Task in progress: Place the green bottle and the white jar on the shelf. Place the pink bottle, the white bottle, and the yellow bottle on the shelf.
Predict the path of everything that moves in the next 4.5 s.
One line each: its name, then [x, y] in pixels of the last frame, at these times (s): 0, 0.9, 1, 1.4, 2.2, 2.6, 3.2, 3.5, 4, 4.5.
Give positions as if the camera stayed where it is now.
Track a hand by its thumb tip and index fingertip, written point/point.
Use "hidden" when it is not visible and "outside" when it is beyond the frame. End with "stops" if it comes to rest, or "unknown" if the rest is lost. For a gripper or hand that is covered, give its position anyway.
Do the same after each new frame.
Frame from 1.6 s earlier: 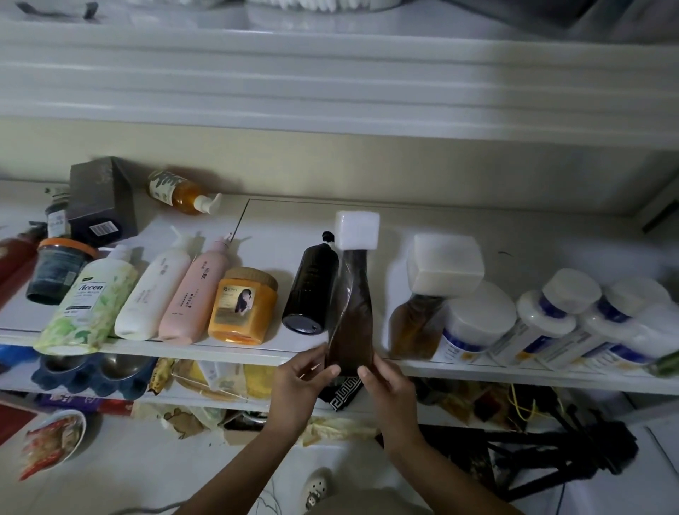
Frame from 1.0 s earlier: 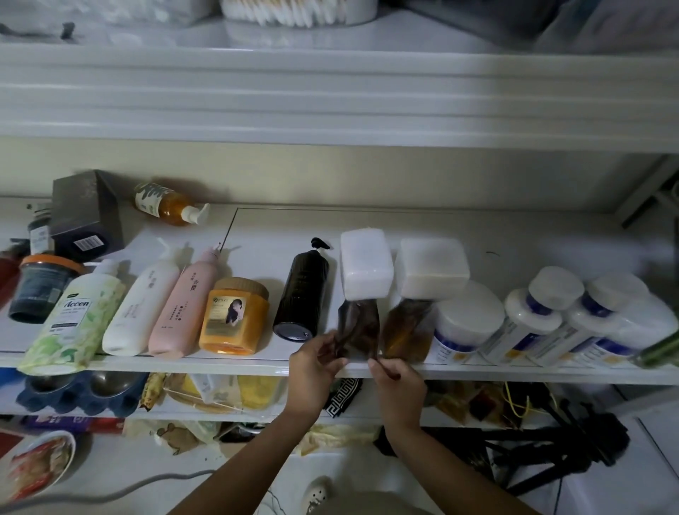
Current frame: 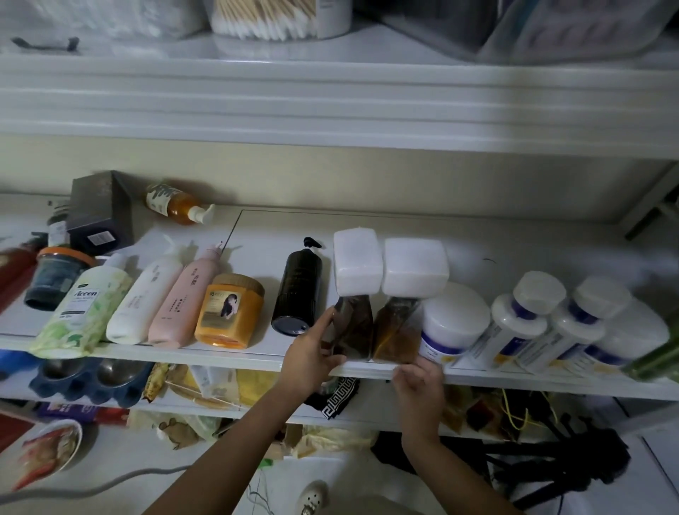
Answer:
black pump bottle: [298, 290] [300, 299] [298, 306] [281, 316] [291, 307] [297, 310] [307, 310] [309, 309] [304, 312] [300, 310]
left hand: [344, 358]/[337, 309] [305, 315]/[287, 305] [301, 323]/[287, 314] [277, 355]/[277, 324] [292, 335]/[279, 301] [272, 356]/[281, 315] [286, 356]/[289, 318] [285, 353]/[292, 314] [280, 355]/[289, 322] [212, 314]/[209, 319]
right hand: [395, 369]/[408, 360] [305, 343]/[304, 343] [304, 340]/[304, 343] [281, 360]/[287, 350] [286, 349]/[297, 324] [299, 368]/[305, 336] [303, 375]/[319, 336] [303, 374]/[320, 335] [303, 375]/[308, 346] [220, 318]/[227, 318]

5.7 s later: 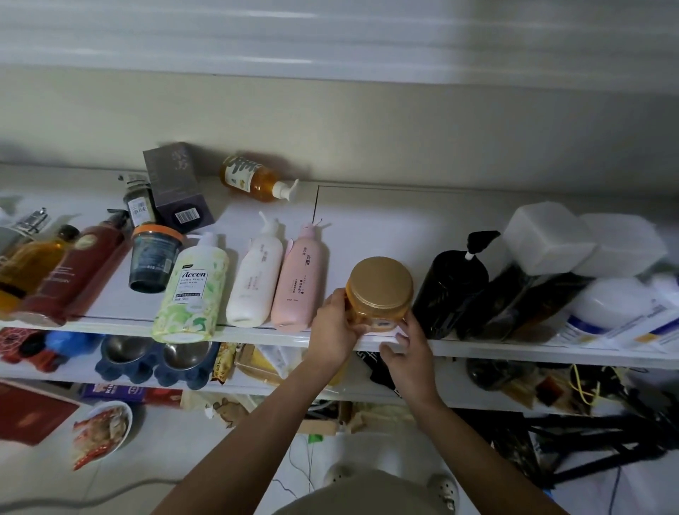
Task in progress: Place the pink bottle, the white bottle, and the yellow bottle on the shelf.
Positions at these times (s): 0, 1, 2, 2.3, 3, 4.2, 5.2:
pink pump bottle: [300, 282] [300, 282] [300, 282] [299, 275] [295, 272] [329, 279] [336, 282]
left hand: [366, 329]/[353, 301] [371, 330]/[360, 305] [283, 298]/[290, 302] [287, 303]/[285, 293] [308, 326]/[290, 298] [325, 328]/[309, 300] [332, 328]/[319, 295]
right hand: [380, 346]/[401, 307] [390, 351]/[398, 319] [337, 345]/[331, 342] [302, 302]/[306, 304] [302, 314]/[307, 304] [322, 327]/[338, 304] [338, 345]/[346, 314]

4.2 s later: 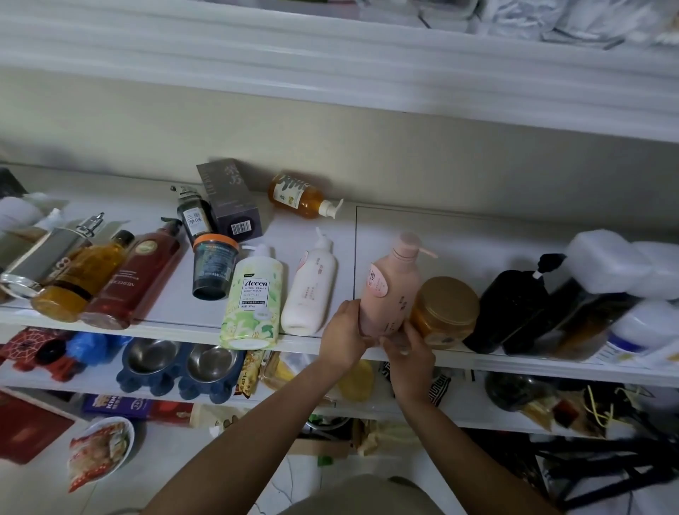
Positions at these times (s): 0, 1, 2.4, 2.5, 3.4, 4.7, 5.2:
white pump bottle with pink sticker: [309, 290] [309, 290] [317, 290] [320, 289] [326, 279] [337, 292] [340, 291]
right hand: [381, 337]/[395, 316] [396, 356]/[401, 327] [311, 312]/[316, 318] [311, 312]/[317, 318] [322, 341]/[327, 311] [347, 360]/[350, 322] [390, 337]/[398, 329]

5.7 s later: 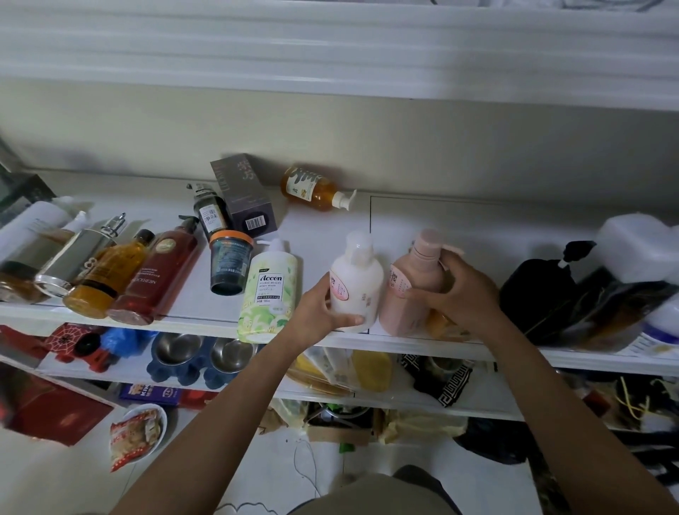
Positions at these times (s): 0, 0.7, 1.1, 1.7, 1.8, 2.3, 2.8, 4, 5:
white pump bottle with pink sticker: [355, 285] [360, 284] [361, 285] [372, 286] stops
green patterned Accen pump bottle: [269, 294] [269, 294] [269, 294] [230, 286] [226, 287] [237, 280] [269, 267] [299, 278] [305, 276]
left hand: [364, 321]/[351, 282] [371, 319]/[355, 282] [367, 319]/[352, 285] [257, 311]/[255, 318] [260, 312]/[260, 317] [268, 327]/[268, 315] [280, 312]/[279, 282] [294, 317]/[293, 285] [207, 269]/[210, 272]
right hand: [401, 290]/[421, 241] [395, 287]/[414, 252] [398, 285]/[421, 249] [275, 311]/[278, 324] [274, 306]/[277, 321] [281, 325]/[287, 323] [296, 315]/[304, 291] [318, 347]/[326, 314] [241, 310]/[234, 301]

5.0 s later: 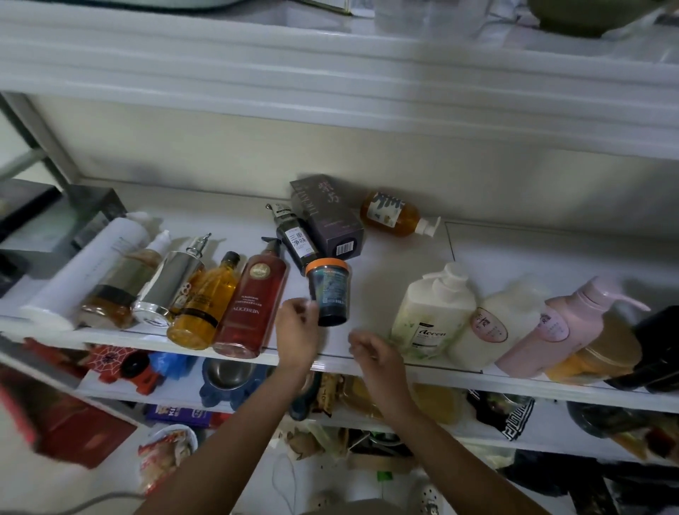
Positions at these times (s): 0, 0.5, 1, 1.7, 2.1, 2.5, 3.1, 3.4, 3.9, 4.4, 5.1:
dark tub with orange lid: [329, 291] [333, 284] [328, 302] [362, 314] [369, 318] stops
red pump bottle: [253, 304] [253, 304] [253, 304] [253, 304] [253, 304] [253, 304] [253, 304] [253, 304] [257, 316] [260, 282] [298, 303]
left hand: [312, 300]/[310, 301] [289, 297]/[309, 298] [321, 313]/[322, 295] [355, 346]/[350, 309] [365, 349]/[354, 317] [367, 353]/[355, 321] [299, 345]/[296, 335] [218, 328]/[228, 338] [238, 353]/[246, 356] [249, 348]/[240, 320] [268, 342]/[263, 313]
right hand: [355, 346]/[346, 336] [317, 296]/[343, 285] [330, 321]/[336, 302] [361, 364]/[374, 330] [370, 371]/[375, 337] [368, 376]/[376, 340] [374, 384]/[374, 372] [286, 365]/[282, 355] [251, 347]/[254, 351] [257, 344]/[264, 318] [273, 345]/[286, 318]

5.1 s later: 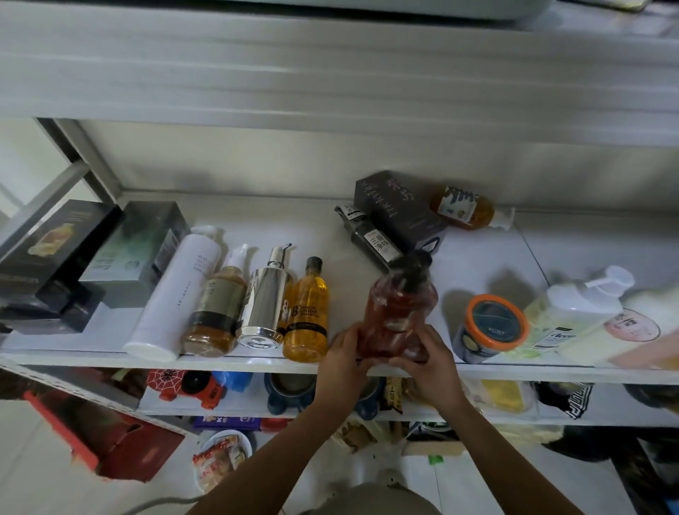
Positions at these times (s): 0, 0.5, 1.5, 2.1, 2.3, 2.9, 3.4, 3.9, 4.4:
red pump bottle: [396, 311] [399, 305] [431, 304] [439, 306] [440, 307] [438, 309] [436, 305] [437, 305] [446, 306]
left hand: [379, 356]/[366, 325] [381, 352]/[368, 321] [411, 350]/[398, 318] [420, 355]/[406, 323] [421, 351]/[410, 324] [417, 353]/[409, 330] [417, 349]/[410, 326] [419, 351]/[413, 328] [299, 333]/[291, 326]
right hand: [387, 358]/[398, 330] [395, 354]/[405, 328] [434, 375]/[441, 335] [445, 385]/[451, 346] [447, 386]/[450, 346] [452, 387]/[449, 346] [452, 387]/[449, 345] [452, 386]/[448, 346] [353, 354]/[352, 346]

